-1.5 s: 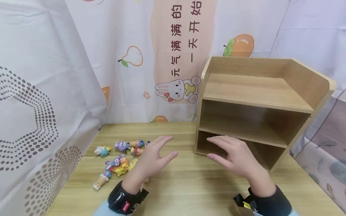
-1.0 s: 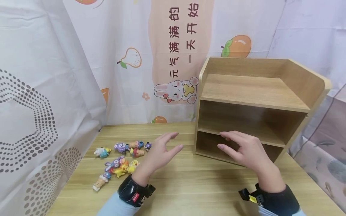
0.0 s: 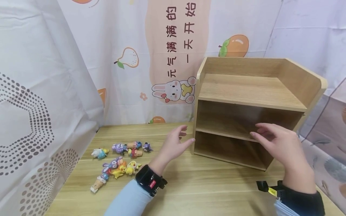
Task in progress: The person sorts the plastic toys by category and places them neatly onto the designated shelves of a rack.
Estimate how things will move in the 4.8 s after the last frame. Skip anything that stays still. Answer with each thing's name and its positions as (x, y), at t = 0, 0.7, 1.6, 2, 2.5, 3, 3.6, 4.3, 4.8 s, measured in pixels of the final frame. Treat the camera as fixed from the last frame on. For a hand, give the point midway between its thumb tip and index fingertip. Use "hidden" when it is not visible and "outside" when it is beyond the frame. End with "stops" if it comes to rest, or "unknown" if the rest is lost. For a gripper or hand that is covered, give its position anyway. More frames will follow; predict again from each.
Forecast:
wooden shelf rack: (248, 115) (248, 115) (248, 115) (248, 114) (248, 114) (245, 115) (236, 114) (223, 114) (213, 113)
left hand: (194, 133) (197, 130) (201, 119) (202, 118) (201, 118) (198, 119) (190, 124) (178, 130) (169, 131)
right hand: (259, 132) (291, 129) (296, 127) (293, 133) (295, 132) (291, 133) (279, 131) (266, 131) (254, 129)

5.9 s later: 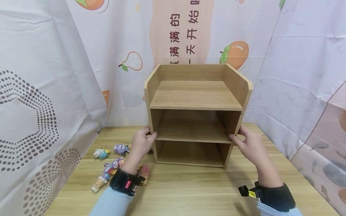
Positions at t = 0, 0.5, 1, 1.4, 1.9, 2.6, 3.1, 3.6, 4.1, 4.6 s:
left hand: (158, 133) (160, 132) (161, 129) (163, 128) (163, 127) (162, 126) (161, 126) (159, 126) (150, 126) (140, 127)
right hand: (235, 131) (235, 130) (237, 127) (238, 125) (237, 124) stops

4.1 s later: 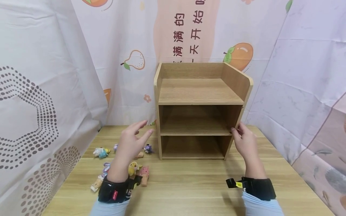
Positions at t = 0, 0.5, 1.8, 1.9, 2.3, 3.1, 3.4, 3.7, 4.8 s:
left hand: (152, 126) (141, 127) (111, 140) (109, 141) (104, 143) (99, 150) stops

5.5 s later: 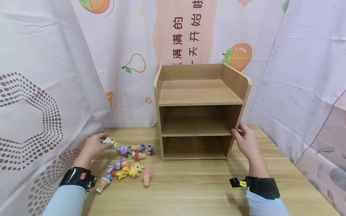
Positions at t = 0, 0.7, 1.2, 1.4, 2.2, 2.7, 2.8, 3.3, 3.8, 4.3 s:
yellow toy figure with white and blue hat: (110, 143) (125, 138) (134, 140) (140, 141) (166, 152) (180, 154) (183, 155) (189, 155) (196, 153) (198, 147)
left hand: (111, 140) (126, 136) (137, 138) (142, 140) (169, 151) (185, 154) (188, 154) (194, 154) (201, 153) (203, 147)

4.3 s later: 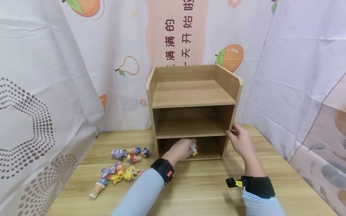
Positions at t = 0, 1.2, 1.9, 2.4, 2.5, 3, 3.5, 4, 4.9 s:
yellow toy figure with white and blue hat: (194, 148) (198, 146) (197, 145) (198, 146) (198, 146) (201, 146) (206, 146) (208, 145) (210, 145)
left hand: (198, 147) (204, 146) (200, 147) (201, 144) (201, 144) (204, 144) (208, 144) (211, 144) (212, 144)

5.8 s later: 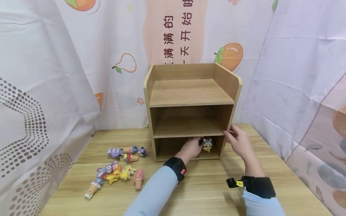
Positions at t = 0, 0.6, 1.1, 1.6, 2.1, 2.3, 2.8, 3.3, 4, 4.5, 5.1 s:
left hand: (206, 141) (200, 146) (194, 150) (183, 150) (167, 148) (159, 147) (143, 151) (136, 155) (132, 168) (133, 170) (135, 172)

